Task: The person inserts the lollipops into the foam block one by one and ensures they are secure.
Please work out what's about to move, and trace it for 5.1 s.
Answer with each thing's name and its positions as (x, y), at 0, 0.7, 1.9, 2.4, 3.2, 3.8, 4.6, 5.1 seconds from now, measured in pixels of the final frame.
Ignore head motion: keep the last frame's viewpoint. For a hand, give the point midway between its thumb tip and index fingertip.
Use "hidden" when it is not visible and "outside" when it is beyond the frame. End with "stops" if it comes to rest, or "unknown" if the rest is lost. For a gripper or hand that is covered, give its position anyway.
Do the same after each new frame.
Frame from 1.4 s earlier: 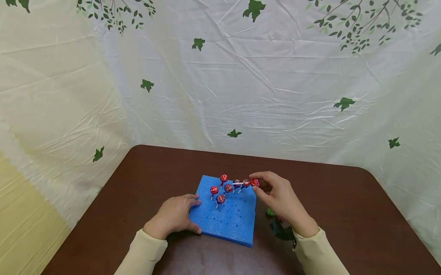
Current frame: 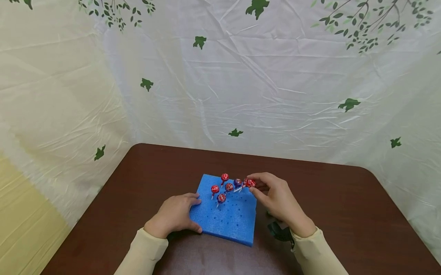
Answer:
red lollipop: (249, 183) (242, 191) (240, 193) (239, 194) stops
right hand: (255, 184) (248, 190) (246, 192) (245, 194) (243, 196) stops

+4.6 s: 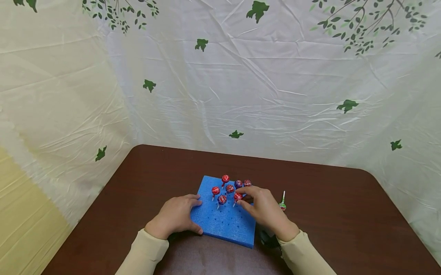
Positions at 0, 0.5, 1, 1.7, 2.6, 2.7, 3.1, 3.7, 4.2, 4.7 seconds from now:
green and red lollipop: (283, 206) (283, 206) (283, 206) (283, 206) (283, 206) (283, 206) (284, 205) (286, 205) (293, 193) (279, 190)
right hand: (243, 197) (243, 197) (245, 196) (277, 185) (287, 200) (286, 200) (289, 202) (289, 203) (297, 191) (284, 188)

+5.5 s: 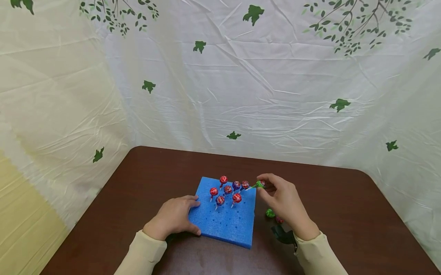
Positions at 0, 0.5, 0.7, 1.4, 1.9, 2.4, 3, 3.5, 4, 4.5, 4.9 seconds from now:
green and red lollipop: (260, 184) (259, 187) (257, 187) (255, 189) (254, 190) (253, 191) stops
right hand: (265, 183) (263, 187) (262, 188) (260, 188) (258, 189) (257, 190) (258, 192) stops

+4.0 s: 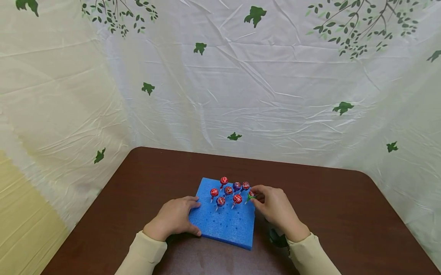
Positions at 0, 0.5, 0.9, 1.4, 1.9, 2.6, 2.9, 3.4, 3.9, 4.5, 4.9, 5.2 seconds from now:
pink lollipop: (279, 220) (279, 220) (279, 220) (279, 220) (279, 220) (279, 220) (280, 219) (282, 218) (294, 201) (284, 195) (260, 196) (246, 194)
right hand: (256, 196) (256, 196) (257, 196) (267, 190) (288, 191) (285, 208) (283, 215) (284, 215) (295, 200) (288, 193) (264, 194) (251, 193)

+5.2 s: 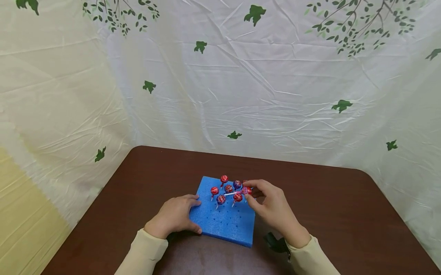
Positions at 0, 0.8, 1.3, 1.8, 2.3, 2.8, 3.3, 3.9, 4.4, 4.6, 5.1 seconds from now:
pink lollipop: (247, 191) (233, 197) (229, 200) (225, 205) (222, 209) stops
right hand: (251, 191) (237, 197) (233, 201) (230, 205) (227, 208) (227, 210) (227, 211) (227, 211) (231, 207) (237, 204) (259, 203)

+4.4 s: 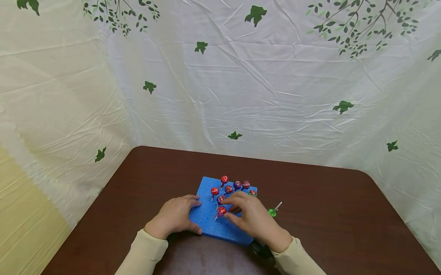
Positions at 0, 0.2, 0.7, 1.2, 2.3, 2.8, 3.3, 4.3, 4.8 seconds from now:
green and red lollipop: (272, 212) (272, 212) (272, 212) hidden (277, 212) (276, 211) (279, 200) (276, 197) (270, 199)
right hand: (231, 209) (237, 205) (259, 204) (273, 205) (281, 211) (279, 211) (281, 198) (280, 196) (274, 198)

